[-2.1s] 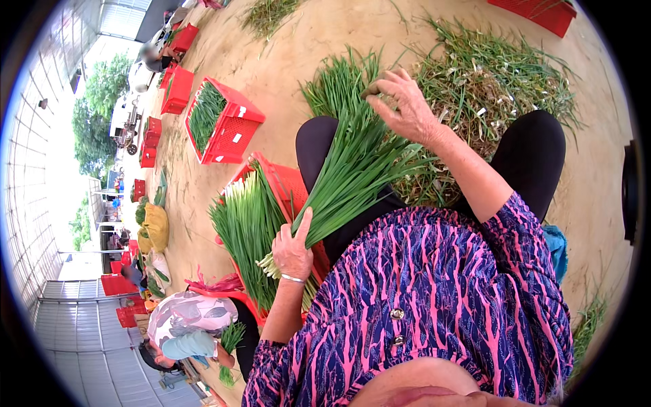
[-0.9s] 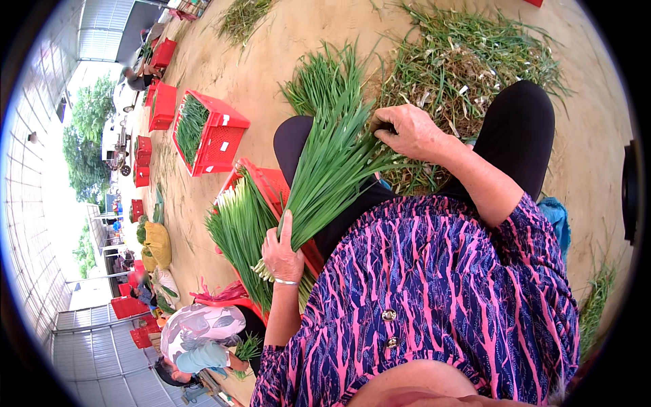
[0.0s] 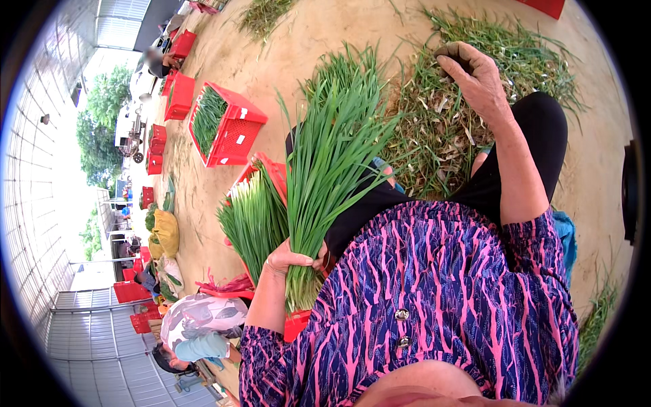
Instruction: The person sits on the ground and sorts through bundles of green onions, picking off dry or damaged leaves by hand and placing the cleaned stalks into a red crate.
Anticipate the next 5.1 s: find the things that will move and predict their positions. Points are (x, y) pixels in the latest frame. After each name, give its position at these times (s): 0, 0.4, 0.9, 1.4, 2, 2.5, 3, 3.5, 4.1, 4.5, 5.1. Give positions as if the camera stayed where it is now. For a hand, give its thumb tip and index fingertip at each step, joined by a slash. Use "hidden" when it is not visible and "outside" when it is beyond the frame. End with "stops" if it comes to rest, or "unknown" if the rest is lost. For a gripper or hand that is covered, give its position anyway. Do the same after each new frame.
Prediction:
bunch of trimmed green onions: (319, 193) (318, 192) (325, 195) (326, 194) (330, 193) (333, 193) (325, 191) stops
left hand: (310, 263)/(321, 243) (308, 264)/(320, 256) (311, 267)/(324, 257) (312, 267)/(327, 254) (317, 269)/(329, 255) (323, 268)/(333, 251) (312, 266)/(323, 259) (310, 266)/(319, 261) (311, 264)/(321, 260) (313, 264)/(322, 257) (313, 261)/(326, 248)
right hand: (442, 61)/(440, 57) (418, 81)/(417, 80) (361, 119)/(357, 111) (374, 129)/(358, 127) (377, 101)/(381, 106) (350, 124)/(365, 118) (433, 51)/(435, 59) (400, 113)/(401, 117) (360, 168)/(368, 159) (388, 103)/(389, 121) (378, 194)/(379, 182)

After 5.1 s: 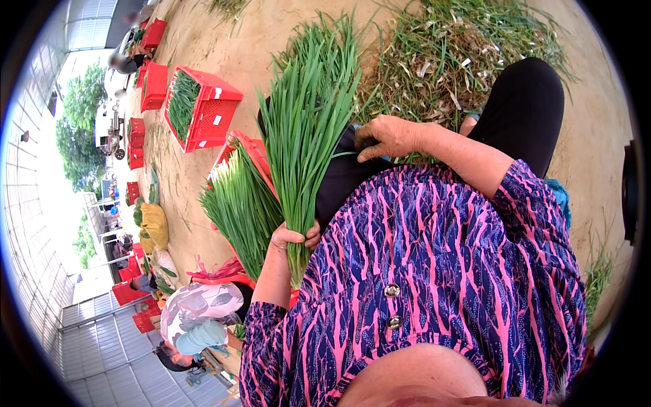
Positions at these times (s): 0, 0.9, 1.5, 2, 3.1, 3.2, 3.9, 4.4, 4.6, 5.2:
bunch of trimmed green onions: (301, 165) (301, 165) (306, 162) (312, 164) (323, 170) (324, 170) (331, 169) (333, 174) (302, 167) (301, 150)
left hand: (300, 237)/(312, 222) (301, 239)/(311, 227) (303, 243)/(316, 220) (307, 241)/(317, 219) (320, 242)/(324, 217) (320, 241)/(324, 217) (320, 242)/(327, 213) (324, 240)/(326, 207) (307, 226)/(293, 189) (295, 148)/(287, 135)
right hand: (362, 161)/(363, 148) (357, 147)/(360, 143) (365, 45)/(356, 43) (355, 42)/(351, 47) (363, 83)/(354, 76) (367, 83)/(355, 75) (364, 58)/(360, 57) (380, 32)/(377, 21) (394, 35)/(390, 28) (325, 163)/(275, 107)

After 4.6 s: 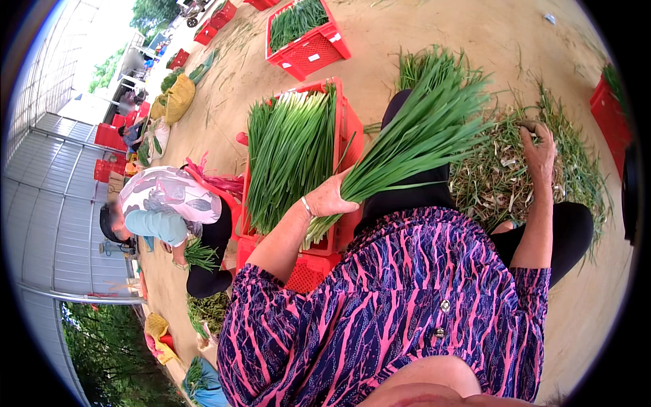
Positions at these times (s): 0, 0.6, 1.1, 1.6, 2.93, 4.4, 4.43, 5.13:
bunch of trimmed green onions: (392, 158) (424, 149) (473, 97) (393, 124) (403, 147) (400, 167) (400, 167) (383, 143)
left hand: (356, 206)/(367, 168) (423, 144)/(426, 129) (460, 166)/(409, 106) (391, 103)/(386, 95) (422, 170)/(430, 147) (412, 190)/(420, 174) (413, 189)/(420, 173) (409, 145)/(421, 124)
right hand: (526, 130)/(527, 124) (429, 173)/(435, 102) (470, 115)/(484, 90) (424, 168)/(423, 115) (470, 119)/(477, 112) (470, 137)/(478, 134) (470, 138)/(477, 136) (482, 122)/(493, 96)

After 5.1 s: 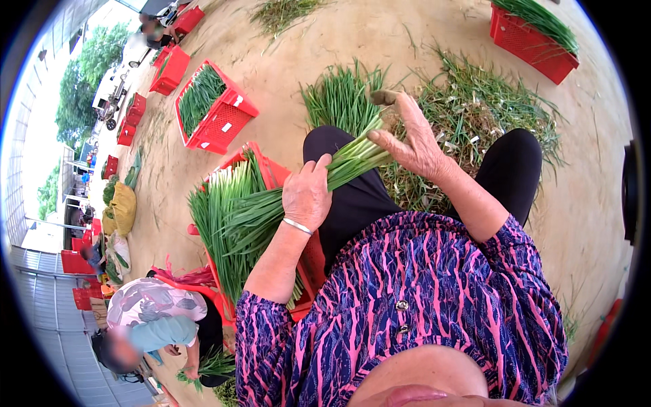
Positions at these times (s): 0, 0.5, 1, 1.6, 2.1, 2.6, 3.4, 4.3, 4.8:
bunch of trimmed green onions: (303, 190) (232, 211) (227, 208) (169, 266) (188, 236) (204, 236) (213, 233) (199, 235) (199, 235)
left hand: (326, 180)/(327, 158) (285, 180)/(291, 161) (289, 176)/(298, 153) (186, 232)/(181, 225) (211, 213)/(193, 206) (232, 214)/(213, 205) (228, 216)/(214, 216) (214, 203)/(215, 202) (219, 201)/(218, 202)
right hand: (373, 133)/(376, 103) (396, 138)/(402, 138) (359, 143)/(375, 146) (433, 150)/(439, 155) (463, 191)/(464, 188) (465, 205)/(466, 202) (463, 207)/(463, 204) (465, 209)/(466, 206) (470, 213)/(471, 208)

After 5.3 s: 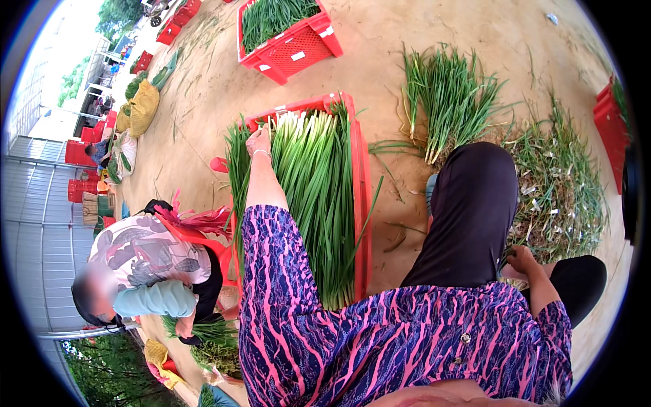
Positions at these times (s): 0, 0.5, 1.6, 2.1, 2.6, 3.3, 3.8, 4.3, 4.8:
bunch of untrimmed green onions with roots: (450, 100) (450, 100) (450, 100) (450, 100) (450, 100) (450, 95) (493, 121) (490, 113) (497, 120)
left hand: (264, 126)/(262, 131) (256, 135)/(253, 135) (265, 111)/(266, 118) (409, 125)/(404, 116) (443, 160)/(417, 122) (428, 132)/(419, 121) (449, 141)/(449, 137) (439, 147)/(438, 150) (442, 160)/(440, 156)
right hand: (508, 257)/(510, 253) (499, 249)/(500, 244) (498, 250)/(499, 246) (482, 229)/(482, 229) (488, 213)/(485, 215) (481, 190)/(476, 193) (473, 153)/(467, 157) (477, 149)/(466, 154) (475, 155)/(468, 159)

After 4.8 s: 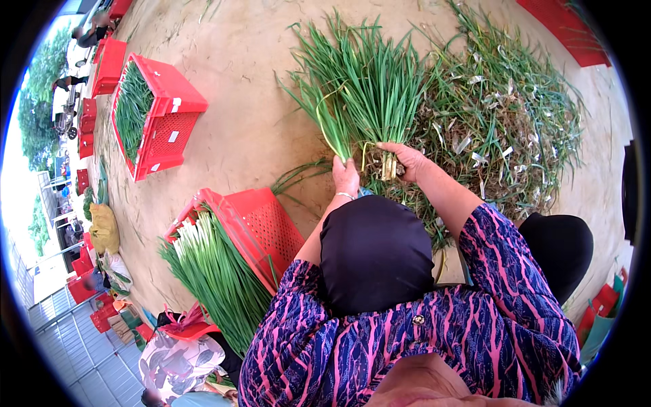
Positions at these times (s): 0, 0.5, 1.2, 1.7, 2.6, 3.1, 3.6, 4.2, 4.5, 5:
bunch of untrimmed green onions with roots: (376, 97) (368, 99) (374, 96) (460, 52) (388, 98) (389, 145) (258, 117) (451, 69) (477, 109) (421, 148)
left hand: (349, 160)/(347, 155) (369, 165)/(375, 154) (381, 160)/(380, 145) (380, 159)/(380, 143) (445, 140)/(444, 123) (360, 110)/(366, 99) (263, 87)/(261, 81) (439, 169)/(437, 147) (443, 184)/(441, 162) (417, 149)/(416, 140)
right hand: (375, 144)/(371, 151) (380, 154)/(379, 157) (397, 145)/(394, 153) (461, 137)/(458, 139) (462, 200)/(472, 170) (459, 193)/(470, 158) (528, 132)/(516, 149) (495, 180)/(488, 113) (466, 185)/(475, 135) (431, 186)/(430, 165)

